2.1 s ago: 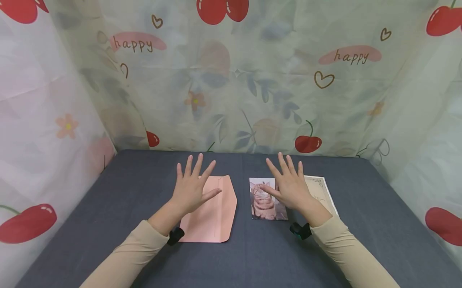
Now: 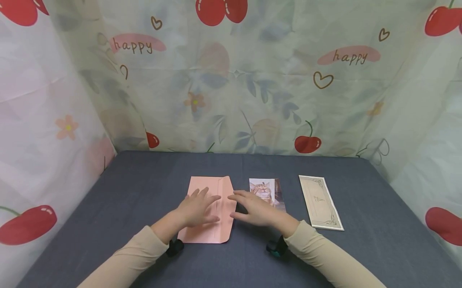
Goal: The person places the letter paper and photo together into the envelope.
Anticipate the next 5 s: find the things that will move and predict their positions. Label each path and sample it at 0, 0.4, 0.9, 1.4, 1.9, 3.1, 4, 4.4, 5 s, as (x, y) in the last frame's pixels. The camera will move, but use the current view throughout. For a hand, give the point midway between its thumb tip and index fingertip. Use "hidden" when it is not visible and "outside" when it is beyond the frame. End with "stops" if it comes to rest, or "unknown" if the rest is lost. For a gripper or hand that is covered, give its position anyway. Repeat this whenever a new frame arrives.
right hand: (230, 204) (228, 208) (228, 211) (227, 213) (227, 214) (227, 213) (229, 212) (231, 209) (241, 197)

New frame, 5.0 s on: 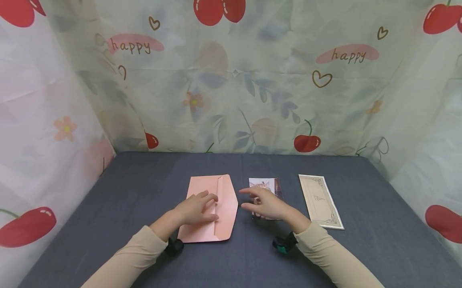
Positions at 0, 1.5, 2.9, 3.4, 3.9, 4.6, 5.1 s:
right hand: (241, 197) (281, 187) (279, 194) (279, 192) (280, 190) (279, 184) (277, 183)

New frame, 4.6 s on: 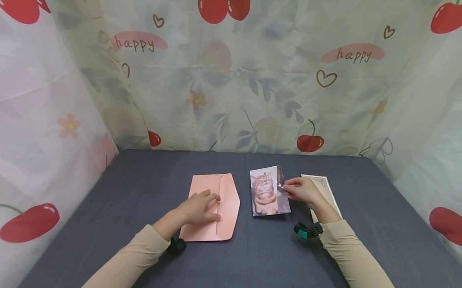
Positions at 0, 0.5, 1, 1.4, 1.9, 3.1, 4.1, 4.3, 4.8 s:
cat photo: (269, 191) (267, 189) (264, 189) (261, 190) (258, 191) (248, 196) (241, 198) (240, 199) (237, 199)
right hand: (282, 184) (280, 182) (277, 182) (274, 182) (271, 183) (261, 187) (254, 189) (253, 189) (250, 190)

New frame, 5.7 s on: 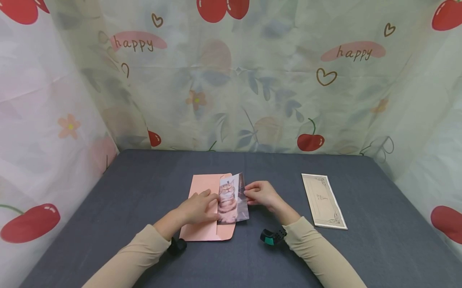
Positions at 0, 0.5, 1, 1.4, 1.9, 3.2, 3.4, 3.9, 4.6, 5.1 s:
cat photo: (230, 199) (227, 200) (224, 200) (224, 201) (224, 202) (222, 204) stops
right hand: (244, 190) (240, 190) (237, 190) (234, 191) (232, 191) (226, 193) (225, 194) stops

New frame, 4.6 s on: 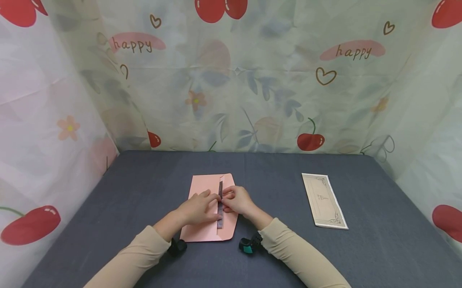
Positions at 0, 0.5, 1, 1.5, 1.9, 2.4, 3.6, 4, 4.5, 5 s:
right hand: (222, 194) (222, 195) (221, 195) (222, 195) (224, 195) (236, 193) (285, 182) (301, 179) (322, 182) (330, 188)

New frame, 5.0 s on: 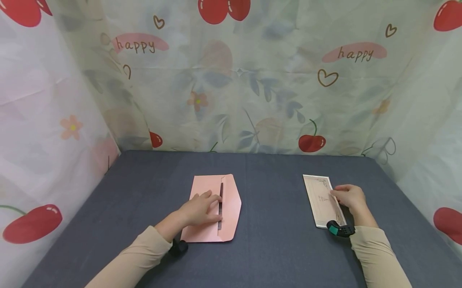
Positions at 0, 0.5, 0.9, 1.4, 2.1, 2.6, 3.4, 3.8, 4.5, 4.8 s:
folded cream letter paper: (325, 202) (325, 201) (325, 202) (324, 200) (320, 197) (316, 191) (308, 189) (305, 189) (297, 189) (294, 189)
right hand: (331, 189) (330, 194) (329, 197) (330, 194) (327, 187) (323, 181) (315, 178) (311, 177) (304, 177) (300, 178)

